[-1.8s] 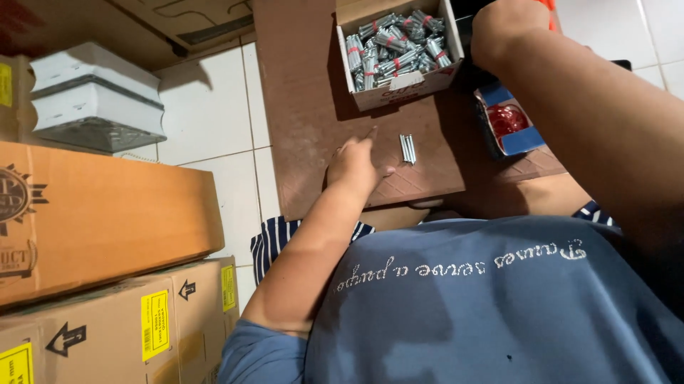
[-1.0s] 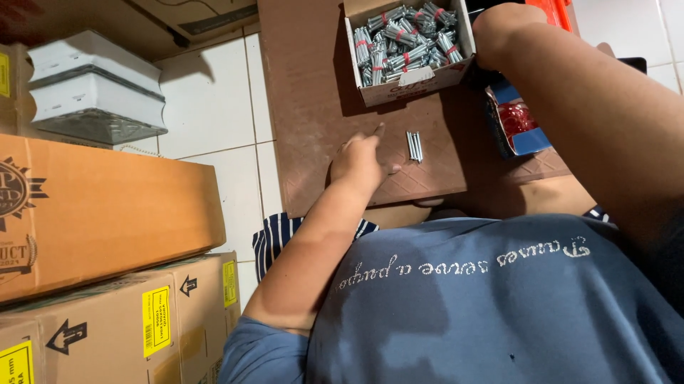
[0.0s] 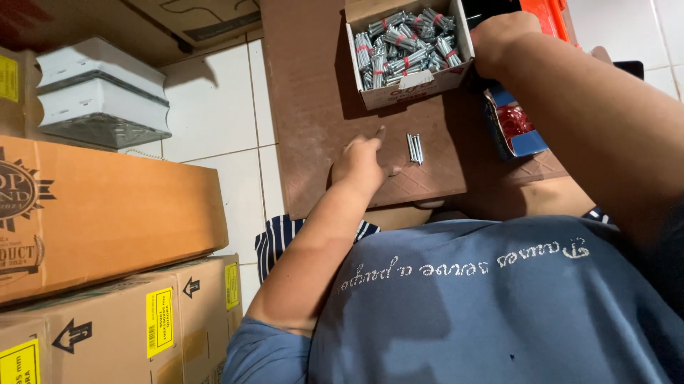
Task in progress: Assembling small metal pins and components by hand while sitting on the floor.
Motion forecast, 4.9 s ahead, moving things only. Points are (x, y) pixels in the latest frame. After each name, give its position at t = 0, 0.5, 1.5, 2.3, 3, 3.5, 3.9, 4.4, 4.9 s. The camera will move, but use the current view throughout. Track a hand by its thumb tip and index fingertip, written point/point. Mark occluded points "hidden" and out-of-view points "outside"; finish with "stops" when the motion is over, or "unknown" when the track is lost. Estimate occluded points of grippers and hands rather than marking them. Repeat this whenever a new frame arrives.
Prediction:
left hand: (398, 169)/(382, 128) (400, 168)/(382, 128) (403, 165)/(381, 141) (403, 162)/(398, 142) (403, 163)/(398, 145) (401, 163)/(396, 147) (405, 163)/(395, 146) (392, 168)/(388, 151) (396, 167)/(388, 152)
right hand: (489, 61)/(489, 59) (506, 12)/(514, 18) (405, 141)/(412, 129) (500, 34)/(481, 34) (501, 50)/(476, 39) (497, 55)/(489, 44) (506, 35)/(505, 29) (411, 146)/(417, 147) (411, 146)/(414, 150)

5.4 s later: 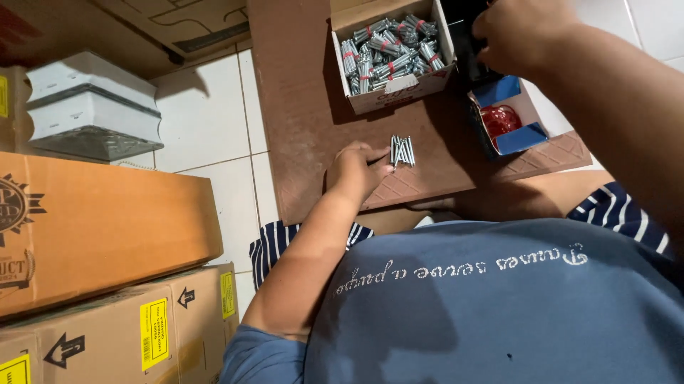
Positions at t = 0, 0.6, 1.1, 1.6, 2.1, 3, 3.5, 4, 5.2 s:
left hand: (392, 167)/(387, 151) (394, 167)/(387, 155) (392, 170)/(388, 153) (394, 167)/(387, 153) (392, 167)/(387, 152) (393, 167)/(386, 152) (393, 168)/(388, 150) (396, 168)/(391, 149) (398, 150)/(396, 145)
right hand: (497, 54)/(491, 41) (490, 68)/(479, 51) (493, 64)/(479, 52) (486, 59)/(476, 54) (476, 72)/(476, 73) (488, 32)/(476, 33) (423, 134)/(420, 122) (410, 145)/(413, 141) (402, 152)/(401, 145)

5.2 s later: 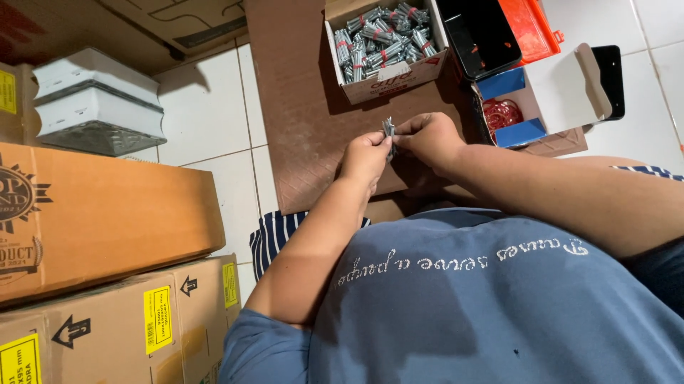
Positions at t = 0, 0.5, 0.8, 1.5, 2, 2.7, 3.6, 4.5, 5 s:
bunch of silver metal pins: (389, 137) (379, 134) (391, 159) (406, 165) (408, 176) (392, 153) (393, 150) (374, 137) (374, 136)
left hand: (393, 138)/(391, 134) (383, 127)/(395, 127) (394, 136)/(398, 142) (406, 161)/(410, 173) (410, 170)/(410, 178) (403, 144)/(409, 151) (408, 145)/(405, 153) (379, 136)/(385, 142) (381, 136)/(381, 147)
right hand: (396, 140)/(395, 133) (391, 152)/(396, 144) (392, 188)/(380, 124) (410, 189)/(397, 155) (408, 184)/(402, 168) (397, 186)/(386, 122) (395, 171)/(384, 132) (421, 162)/(403, 111) (505, 113)/(512, 121)

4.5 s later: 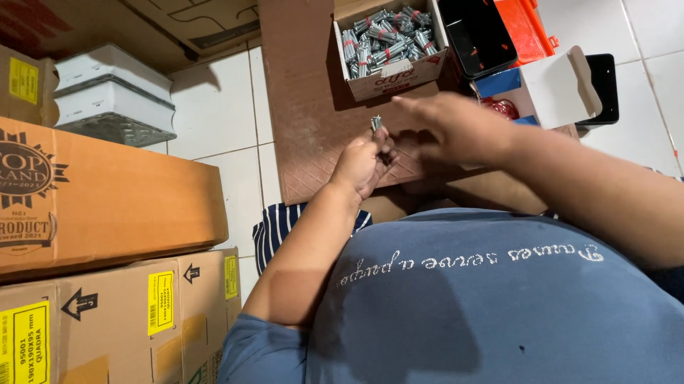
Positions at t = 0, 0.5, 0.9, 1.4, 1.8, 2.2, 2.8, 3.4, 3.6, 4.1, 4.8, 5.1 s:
bunch of silver metal pins: (378, 129) (378, 127) (381, 128) (382, 130) (382, 129) (396, 133) (402, 135) (408, 138) (411, 137) (409, 142) (397, 133) (377, 120)
red rubber band: hidden hidden hidden hidden (490, 93) (466, 105) (421, 141) hidden hidden hidden hidden (407, 128)
left hand: (383, 129)/(388, 134) (385, 128)/(384, 138) (388, 130)/(389, 139) (389, 132)/(391, 141) (390, 132)/(391, 142) (402, 136)/(419, 140) (404, 137)/(408, 146) (406, 154)/(407, 151) (403, 156)/(405, 153) (409, 154)/(404, 152) (403, 143)/(406, 156) (382, 125)/(392, 135)
right hand: (422, 151)/(406, 101) (503, 109)/(510, 117) (503, 112)/(501, 121) (510, 107)/(505, 119) (511, 90)/(511, 99) (477, 100)/(482, 112) (438, 129)/(436, 137) (416, 141)/(411, 123) (406, 147)/(406, 134) (410, 143)/(408, 139) (405, 140)/(403, 122) (427, 136)/(429, 141)

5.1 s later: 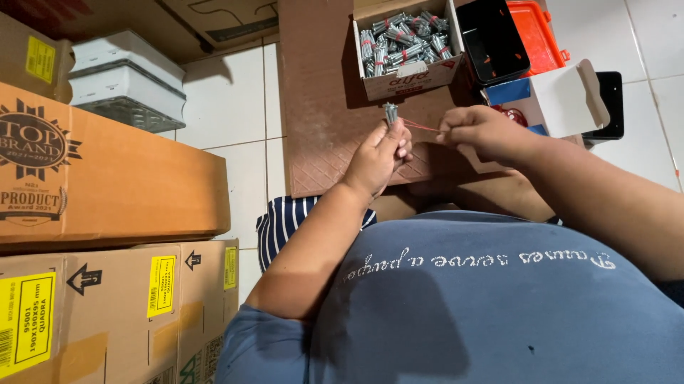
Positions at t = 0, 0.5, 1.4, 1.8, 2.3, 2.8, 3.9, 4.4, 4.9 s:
bunch of silver metal pins: (392, 117) (423, 135) (426, 139) (398, 120) (395, 116) (413, 128) (413, 129) (418, 127) (403, 115)
red rubber band: (421, 127) (437, 117) (428, 137) (415, 124) (419, 132) (433, 120) hidden (418, 128) (407, 118)
left hand: (398, 123)/(406, 133) (426, 142)/(421, 134) (430, 148)/(420, 154) (404, 127)/(408, 136) (402, 123)/(407, 130) (419, 140)/(414, 134) (427, 130)/(421, 147) (429, 134)/(422, 147) (404, 128)/(416, 138)
right hand: (440, 136)/(442, 141) (444, 131)/(416, 103) (430, 154)/(421, 128) (445, 135)/(437, 131) (463, 122)/(466, 135) (434, 141)/(419, 110) (413, 152)/(410, 110) (416, 150)/(412, 109) (423, 149)/(433, 120)

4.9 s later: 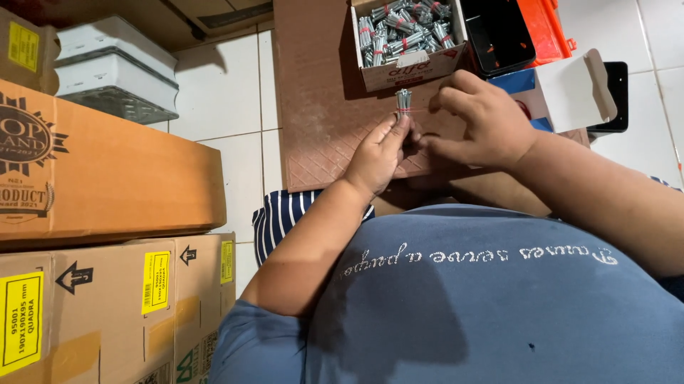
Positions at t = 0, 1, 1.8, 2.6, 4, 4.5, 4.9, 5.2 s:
bunch of silver metal pins: (404, 107) (429, 131) (402, 104) (421, 126) (406, 105) (425, 125) (427, 133) (430, 135)
red rubber band: (408, 110) (429, 132) (407, 109) (432, 119) (428, 116) (433, 121) (422, 135) (425, 138)
left hand: (405, 120)/(417, 130) (415, 147)/(411, 143) (403, 113)/(409, 128) (410, 143)/(404, 133) (405, 119)/(410, 126) (409, 138)/(406, 128) (408, 143)/(403, 140) (408, 146)/(404, 143)
right hand: (425, 142)/(436, 112) (430, 150)/(417, 119) (415, 155)/(428, 151) (439, 140)/(421, 107) (462, 110)/(433, 99) (449, 132)/(425, 106) (433, 146)/(419, 129) (433, 147)/(423, 132)

